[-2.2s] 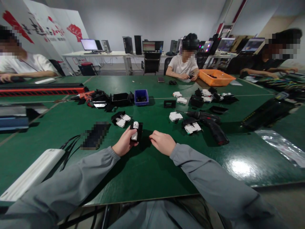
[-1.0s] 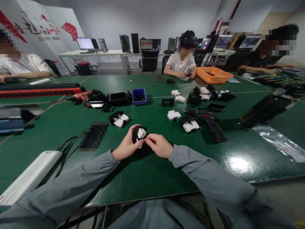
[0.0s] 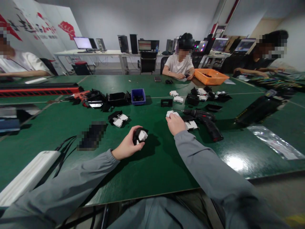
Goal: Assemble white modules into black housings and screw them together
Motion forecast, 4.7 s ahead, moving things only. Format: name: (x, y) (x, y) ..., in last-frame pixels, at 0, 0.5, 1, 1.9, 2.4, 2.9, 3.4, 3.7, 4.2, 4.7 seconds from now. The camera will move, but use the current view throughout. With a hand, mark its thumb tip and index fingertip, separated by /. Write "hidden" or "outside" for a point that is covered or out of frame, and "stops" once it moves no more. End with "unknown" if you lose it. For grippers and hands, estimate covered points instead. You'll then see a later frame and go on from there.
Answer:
black cordless drill: (207, 122) (207, 122) (207, 122) (207, 122) (210, 119) (212, 104) (179, 135) (174, 138) stops
white module: (142, 136) (143, 136) (141, 133) (140, 134) (142, 134) (142, 134) (125, 122) stops
black plastic housing: (137, 135) (137, 135) (135, 132) (135, 133) (136, 133) (136, 134) (120, 122) stops
left hand: (144, 143)/(142, 128) (144, 143)/(143, 128) (142, 139)/(138, 124) (142, 139)/(139, 125) (143, 139)/(140, 126) (142, 139)/(141, 126) (130, 126)/(123, 116) stops
right hand: (169, 120)/(168, 119) (169, 120)/(169, 122) (149, 138)/(147, 138) (188, 114)/(190, 114) (203, 124)/(208, 126) (206, 111)/(204, 110) (179, 134)/(171, 136) (174, 135)/(168, 142) stops

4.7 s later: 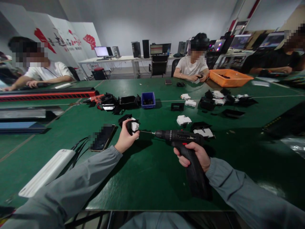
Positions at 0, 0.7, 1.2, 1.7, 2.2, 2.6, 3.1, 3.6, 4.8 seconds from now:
black cordless drill: (188, 150) (188, 152) (188, 151) (188, 150) (229, 125) (226, 135) (223, 136) (234, 142) (234, 142)
white module: (135, 127) (136, 128) (137, 128) (137, 129) (138, 130) (139, 131) (148, 131) (161, 120) (158, 120)
black plastic housing: (130, 127) (130, 127) (132, 128) (132, 128) (133, 129) (134, 130) (144, 129) (161, 115) (158, 116)
left hand: (138, 131)/(133, 121) (139, 131)/(133, 121) (140, 134)/(135, 121) (140, 134)/(135, 121) (142, 134)/(137, 122) (143, 135)/(138, 122) (149, 136)/(148, 122) (159, 122)/(165, 113) (166, 192)/(165, 184)
right hand: (184, 145)/(178, 153) (185, 147)/(177, 154) (184, 147)/(178, 155) (184, 144)/(178, 153) (223, 128)/(216, 120) (230, 138)/(222, 121) (232, 142)/(222, 126) (212, 145)/(204, 143) (122, 132)/(121, 122)

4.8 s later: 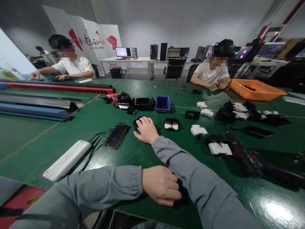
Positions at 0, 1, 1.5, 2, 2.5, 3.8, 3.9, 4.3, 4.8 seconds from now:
white module: (140, 126) (183, 147) (183, 157) (185, 149) (187, 157) (172, 163) stops
black plastic housing: (137, 122) (158, 137) (158, 139) (167, 146) (170, 149) (174, 166) stops
left hand: (177, 206)/(175, 197) (160, 138)/(158, 129) (158, 137)/(163, 138) (168, 144)/(167, 138) (169, 153)/(170, 139) (172, 163)/(179, 159) (172, 163)/(178, 159) (171, 163)/(179, 159) (170, 164)/(178, 160)
right hand: (135, 133)/(136, 123) (182, 159)/(179, 144) (183, 165)/(178, 148) (185, 156)/(185, 144) (181, 166)/(187, 146) (209, 142)/(207, 141) (204, 142)/(204, 142) (197, 141)/(193, 137) (192, 144)/(189, 140)

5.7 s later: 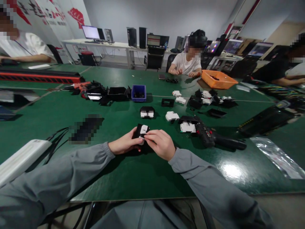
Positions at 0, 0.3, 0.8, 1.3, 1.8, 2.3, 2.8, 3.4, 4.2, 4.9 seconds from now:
white module: (143, 131) (143, 133) (141, 143) (139, 142) (140, 141) (141, 136) (142, 137) (143, 139) (142, 141) (139, 152)
black plastic housing: (138, 133) (137, 134) (136, 142) (136, 139) (135, 138) (135, 135) (135, 136) (137, 137) (136, 139) (132, 148)
left hand: (144, 139)/(144, 130) (145, 142)/(145, 131) (139, 155)/(146, 135) (141, 147)/(145, 132) (143, 147)/(145, 132) (143, 144)/(141, 126) (143, 145)/(142, 127) (144, 148)/(144, 128) (144, 150)/(144, 128) (141, 160)/(147, 136)
right hand: (148, 139)/(145, 137) (148, 141)/(144, 139) (152, 153)/(149, 152) (191, 136)/(190, 136) (169, 136)/(170, 135) (147, 145)/(147, 146) (147, 145)/(148, 146) (148, 147)/(148, 150) (148, 148)/(150, 152) (141, 129)/(139, 126)

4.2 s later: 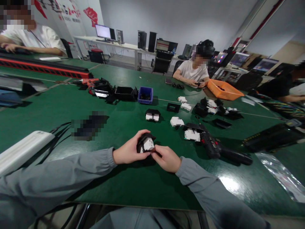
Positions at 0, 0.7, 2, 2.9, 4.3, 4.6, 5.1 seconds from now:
white module: (152, 118) (152, 118) (152, 118) (152, 118) (152, 118) (152, 117) (157, 121)
black plastic housing: (152, 113) (152, 113) (152, 113) (152, 113) (152, 113) (152, 112) (156, 128)
white module: (148, 145) (148, 156) (145, 136) (144, 137) (128, 112) stops
black plastic housing: (142, 142) (142, 152) (139, 134) (139, 134) (126, 106) stops
left hand: (149, 154)/(151, 132) (145, 164)/(153, 140) (145, 144)/(147, 129) (145, 143)/(147, 126) (154, 177)/(159, 176) (154, 172)/(159, 171) (153, 171)/(157, 171)
right hand: (152, 153)/(154, 157) (146, 132)/(144, 129) (146, 142)/(143, 142) (152, 139)/(154, 129) (157, 130)/(155, 124) (155, 123)/(157, 112) (157, 132)/(160, 123)

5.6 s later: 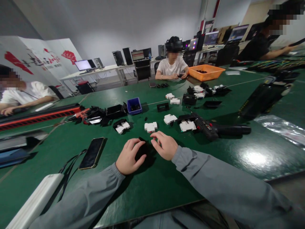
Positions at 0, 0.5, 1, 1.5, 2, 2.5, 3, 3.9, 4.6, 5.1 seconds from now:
white module: (151, 127) (148, 131) (147, 134) (147, 134) (147, 134) (147, 134) (154, 137) (151, 140) (149, 146) (152, 145)
black plastic housing: (142, 149) (139, 144) (139, 147) (140, 147) (141, 148) (143, 148) (147, 155) (142, 147) (141, 145) (144, 142)
left hand: (143, 155)/(146, 143) (140, 148)/(138, 136) (138, 149)/(142, 146) (139, 151)/(143, 147) (140, 152)/(144, 146) (142, 156)/(146, 140) (146, 168)/(152, 146) (148, 156)/(142, 137) (146, 155)/(141, 137) (142, 153)/(139, 138)
right hand: (152, 141)/(150, 135) (153, 137)/(152, 134) (145, 120)/(144, 119) (142, 119)/(140, 116) (158, 133)/(153, 128) (154, 143)/(147, 134) (156, 144)/(154, 134) (154, 146)/(151, 136) (151, 156)/(146, 131) (150, 155)/(148, 127)

